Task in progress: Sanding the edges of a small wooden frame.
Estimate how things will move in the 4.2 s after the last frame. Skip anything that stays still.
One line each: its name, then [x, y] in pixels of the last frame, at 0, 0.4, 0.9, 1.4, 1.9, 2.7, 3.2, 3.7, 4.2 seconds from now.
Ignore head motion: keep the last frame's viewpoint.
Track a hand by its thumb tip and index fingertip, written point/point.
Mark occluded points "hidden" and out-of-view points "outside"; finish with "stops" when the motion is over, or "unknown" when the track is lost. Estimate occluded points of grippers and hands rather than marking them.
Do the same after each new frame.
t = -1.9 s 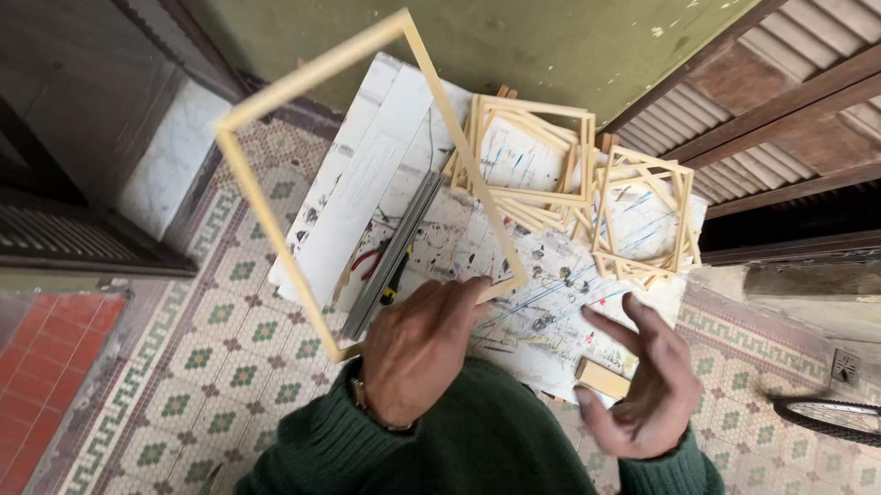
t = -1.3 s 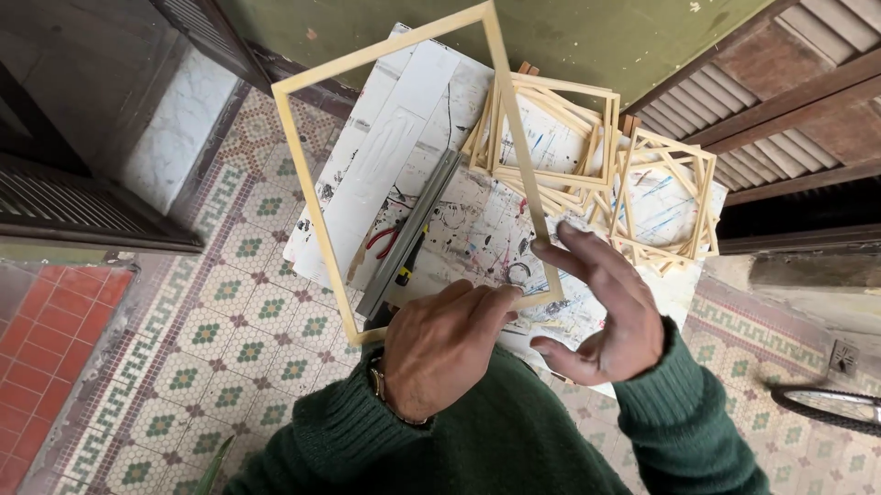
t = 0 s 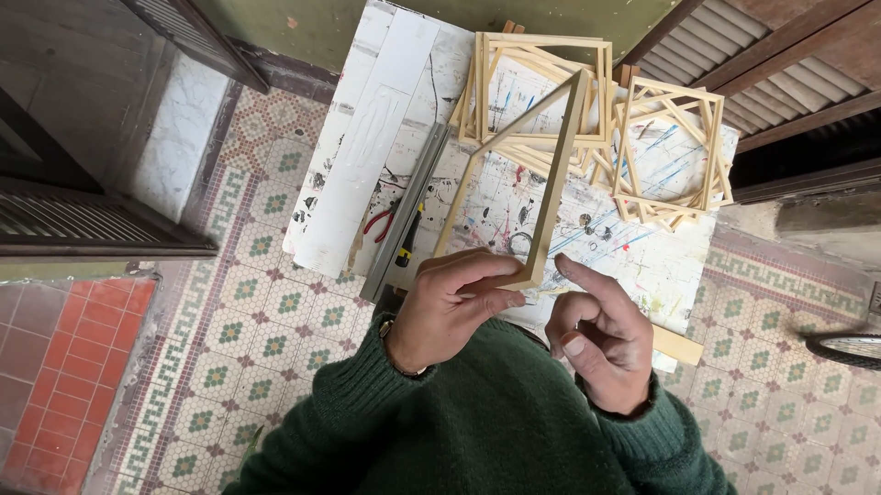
thin rectangular wooden frame: [507, 195] [505, 207] [478, 215] [280, 180] [260, 207] [272, 191] [403, 150] [454, 168] [454, 168]
left hand: [510, 294]/[519, 265] [510, 298]/[515, 265] [492, 307]/[495, 276] [308, 287]/[291, 261] [288, 288]/[267, 268] [321, 260]/[310, 240] [448, 253]/[449, 227] [503, 278]/[506, 254] [509, 283]/[510, 255]
right hand: [567, 337]/[567, 262] [567, 341]/[548, 297] [579, 288]/[600, 224] [491, 293]/[476, 272] [398, 212]/[397, 176] [420, 186]/[392, 175] [529, 255]/[496, 248] [568, 272]/[537, 267] [566, 282]/[548, 268]

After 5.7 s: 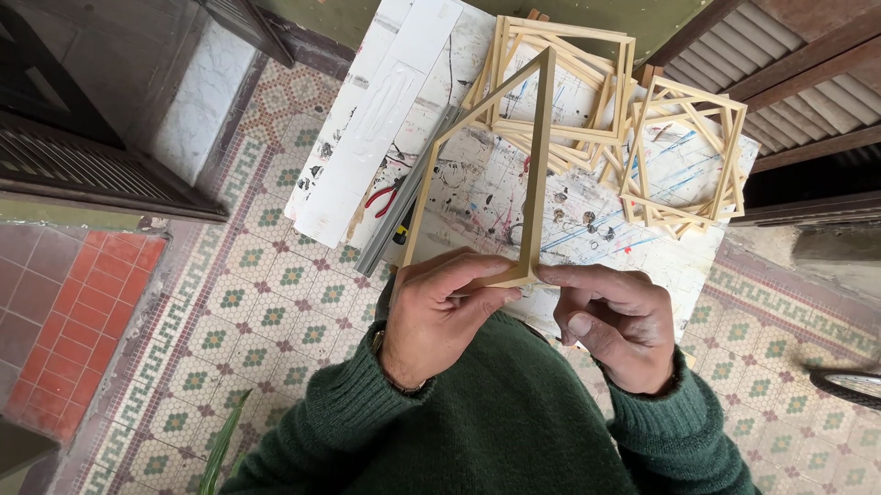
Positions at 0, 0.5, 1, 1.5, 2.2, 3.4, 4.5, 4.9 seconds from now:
thin rectangular wooden frame: [482, 182] [480, 180] [477, 177] [469, 181] [607, 275] [462, 181] [428, 172] [425, 170]
left hand: [510, 292]/[506, 262] [510, 292]/[506, 262] [508, 290]/[508, 261] [503, 294]/[504, 265] [553, 391]/[548, 380] [451, 323]/[450, 298] [432, 311]/[426, 282] [422, 302]/[420, 278]
right hand: [570, 316]/[548, 271] [557, 297]/[546, 269] [528, 293]/[574, 271] [528, 319]/[586, 255] [649, 347]/[678, 293] [508, 394]/[579, 246] [476, 383]/[513, 207] [474, 341]/[497, 195]

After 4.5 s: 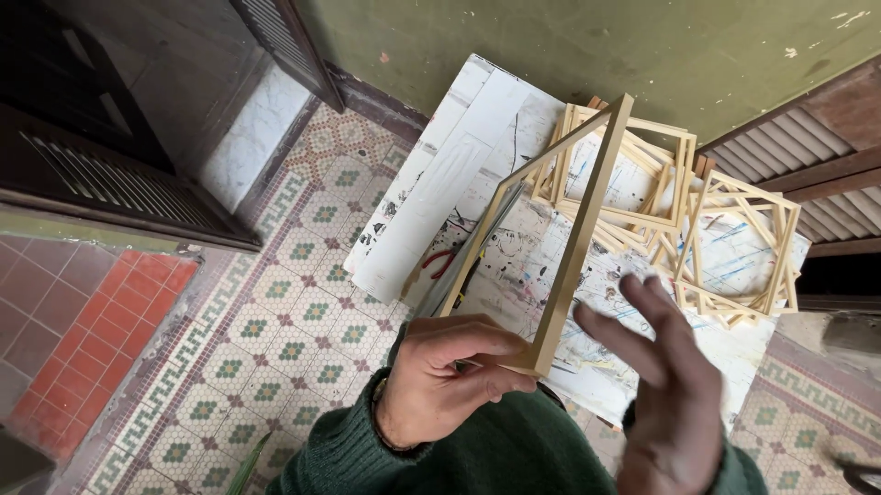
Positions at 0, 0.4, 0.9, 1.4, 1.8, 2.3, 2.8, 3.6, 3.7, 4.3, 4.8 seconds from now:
thin rectangular wooden frame: [530, 245] [522, 239] [408, 132] [476, 183] [506, 241] [494, 192] [483, 149] [453, 142] [455, 151] [543, 202] [601, 262]
left hand: [524, 377]/[521, 349] [511, 367]/[512, 343] [481, 286]/[489, 275] [505, 328]/[501, 309] [522, 334]/[514, 308] [543, 256]/[548, 238] [525, 246]/[545, 224] [498, 255]/[523, 226] [498, 259]/[520, 231] [540, 302]/[555, 287] [597, 351]/[612, 342]
right hand: [616, 470]/[657, 306] [604, 425]/[620, 285] [645, 411]/[631, 311] [585, 279]/[560, 237] [537, 271]/[530, 246] [502, 301]/[524, 255] [507, 310]/[533, 263] [502, 318]/[516, 280] [499, 321]/[508, 288] [529, 366]/[540, 363] [617, 413]/[615, 419]

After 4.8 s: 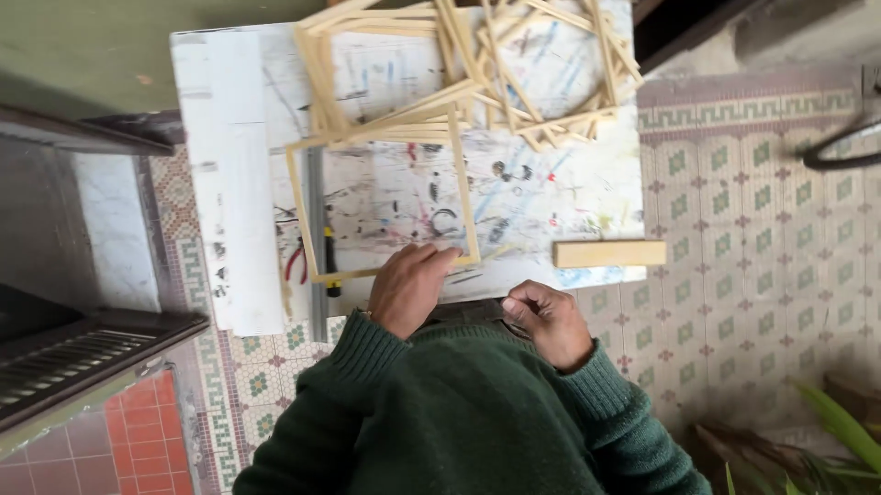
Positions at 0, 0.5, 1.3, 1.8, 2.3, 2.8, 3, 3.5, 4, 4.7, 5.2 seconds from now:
thin rectangular wooden frame: [383, 197] [468, 232] [476, 241] [476, 241] [476, 241] [476, 241] [476, 241] [476, 241] [476, 241] [462, 254] [574, 243]
wooden sanding block: [610, 254] [610, 254] [610, 254] [610, 254] [610, 254] [610, 254] [610, 254] [610, 254] [610, 254] [598, 260] [695, 280]
left hand: [448, 269]/[458, 251] [504, 286]/[508, 281] [522, 237]/[566, 221] [525, 286]/[545, 295] [360, 273]/[388, 298] [484, 311]/[476, 300] [497, 337]/[502, 336] [511, 324]/[510, 356] [510, 382]/[491, 359] [471, 309]/[482, 295] [573, 302]/[584, 290]
right hand: [506, 303]/[509, 308] [602, 295]/[603, 326] [654, 286]/[580, 257] [603, 377]/[559, 306] [648, 298]/[640, 325] [666, 279]/[657, 266] [628, 302]/[619, 298] [596, 300]/[610, 319] [577, 377]/[566, 358] [592, 266]/[589, 240] [700, 286]/[709, 266]

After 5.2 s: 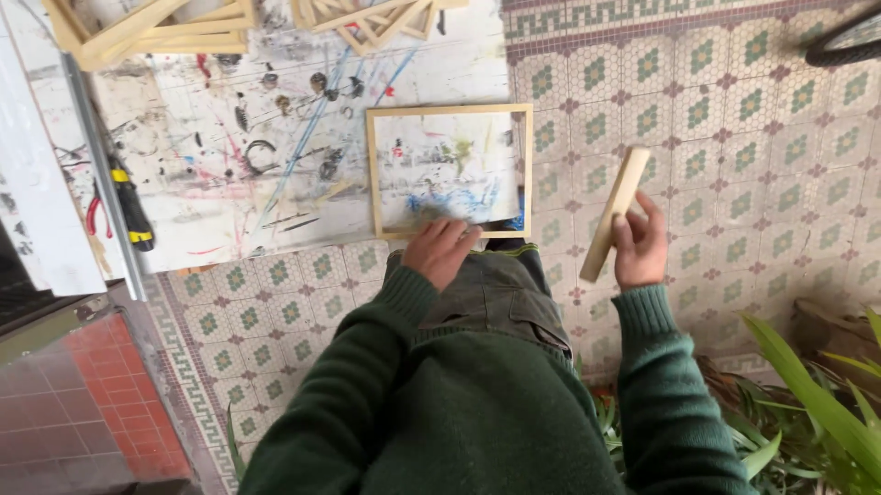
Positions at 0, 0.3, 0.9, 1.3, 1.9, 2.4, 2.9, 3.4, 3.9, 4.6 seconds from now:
thin rectangular wooden frame: [450, 170] [457, 163] [465, 156] [472, 159] [474, 156] [475, 155] [471, 154] [468, 156] [474, 156] [477, 149]
wooden sanding block: [615, 214] [614, 232] [573, 205] [557, 196] [568, 192] [558, 178] [550, 94] [551, 87] [559, 152] [552, 89]
left hand: [459, 243]/[473, 228] [472, 231]/[485, 214] [480, 225]/[492, 211] [504, 230]/[477, 148] [511, 223]/[478, 146] [510, 224]/[479, 146] [506, 224]/[478, 146] [508, 226]/[477, 146] [513, 223]/[478, 144] [511, 219]/[481, 142]
right hand: [621, 221]/[638, 196] [625, 238]/[635, 213] [579, 204]/[578, 180] [562, 198]/[560, 171] [572, 183]/[563, 157] [562, 173]/[552, 155] [559, 104]/[556, 80] [558, 105]/[558, 80] [566, 164]/[564, 140] [560, 105]/[556, 86]

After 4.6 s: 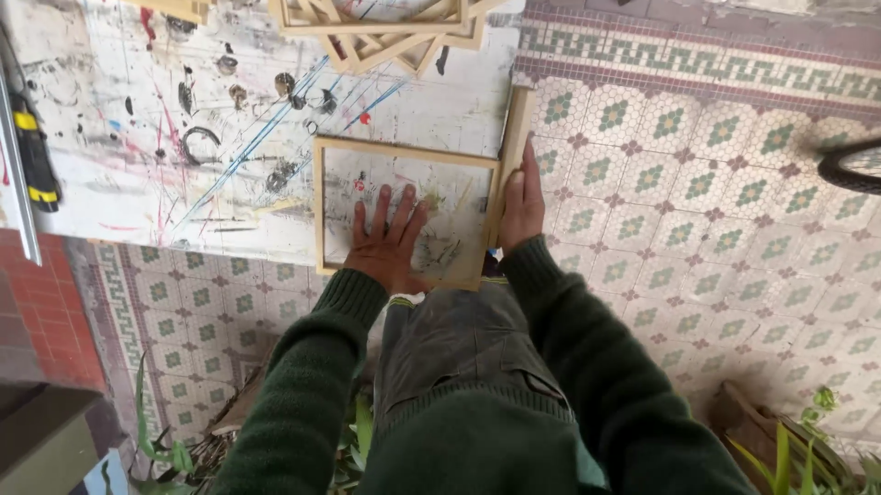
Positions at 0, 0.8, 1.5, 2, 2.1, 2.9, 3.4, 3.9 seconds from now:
thin rectangular wooden frame: [403, 214] [415, 208] [413, 205] [415, 194] [418, 202] [406, 182] stops
wooden sanding block: [511, 165] [520, 159] [497, 267] [509, 208] [523, 158] [498, 186] [502, 167] [508, 165]
left hand: [428, 291]/[419, 198] [438, 288]/[429, 196] [441, 280]/[429, 190] [444, 280]/[431, 191] [441, 283]/[432, 192] [438, 261]/[426, 177] [436, 255]/[426, 171] [431, 261]/[422, 168]
right hand: [516, 185]/[523, 155] [524, 182]/[536, 152] [504, 271]/[510, 242] [512, 217]/[523, 187] [524, 181]/[538, 147] [498, 219]/[507, 191] [503, 206]/[507, 175] [503, 203]/[508, 172]

